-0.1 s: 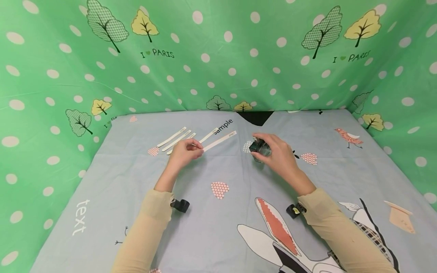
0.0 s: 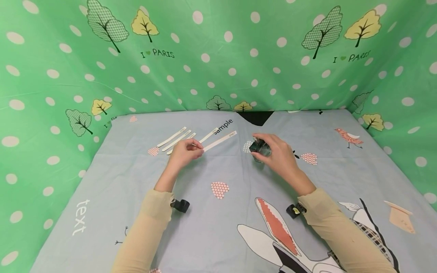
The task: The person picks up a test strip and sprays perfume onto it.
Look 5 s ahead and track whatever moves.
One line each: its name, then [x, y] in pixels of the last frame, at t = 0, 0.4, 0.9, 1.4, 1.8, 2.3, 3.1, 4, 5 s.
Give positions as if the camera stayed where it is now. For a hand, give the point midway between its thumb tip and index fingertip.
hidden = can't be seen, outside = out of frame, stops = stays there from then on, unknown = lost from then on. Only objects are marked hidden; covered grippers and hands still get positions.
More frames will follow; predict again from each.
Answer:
white paper test strip: [220, 141] [220, 142] [219, 142] [214, 141] [210, 142] [199, 142] [190, 142] [188, 145] [187, 147]
left hand: [199, 150] [200, 151] [199, 151] [195, 151] [190, 151] [180, 151] [172, 153] [169, 155] [170, 150]

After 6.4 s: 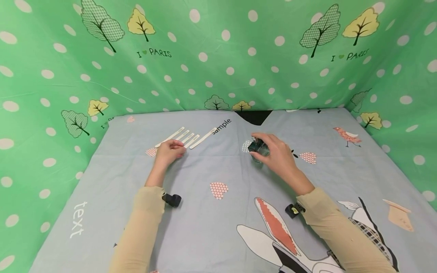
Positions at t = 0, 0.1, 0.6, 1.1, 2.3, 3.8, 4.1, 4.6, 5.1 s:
white paper test strip: [202, 140] [202, 140] [202, 140] [202, 140] [203, 138] [208, 139] [209, 138] [212, 138] [214, 139]
left hand: [181, 148] [181, 147] [184, 148] [185, 148] [187, 148] [188, 149] [189, 149] [190, 149] [193, 150]

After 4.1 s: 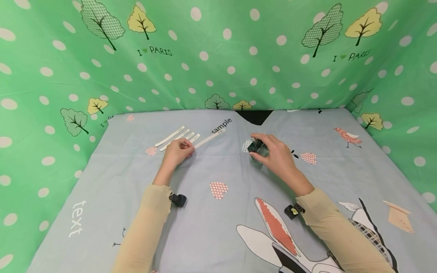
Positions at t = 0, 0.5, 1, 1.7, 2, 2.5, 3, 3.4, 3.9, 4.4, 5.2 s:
white paper test strip: [209, 138] [212, 138] [214, 138] [218, 141] [220, 142] [221, 142] [218, 142] [217, 141] [215, 141] [212, 141] [202, 142]
left hand: [189, 149] [191, 149] [194, 149] [197, 151] [198, 152] [200, 153] [198, 153] [196, 152] [194, 152] [192, 152] [183, 154]

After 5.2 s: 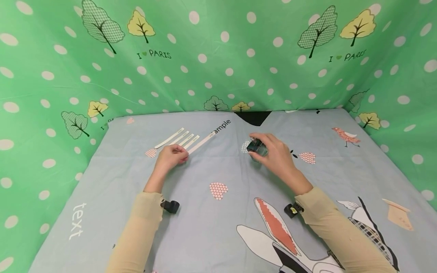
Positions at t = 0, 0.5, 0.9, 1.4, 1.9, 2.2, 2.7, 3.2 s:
dark glass perfume bottle: [257, 148] [257, 148] [257, 146] [258, 138] [259, 132] [260, 133] [261, 138] [261, 139]
right hand: [248, 144] [248, 144] [248, 142] [254, 131] [256, 125] [257, 126] [259, 130] [259, 131]

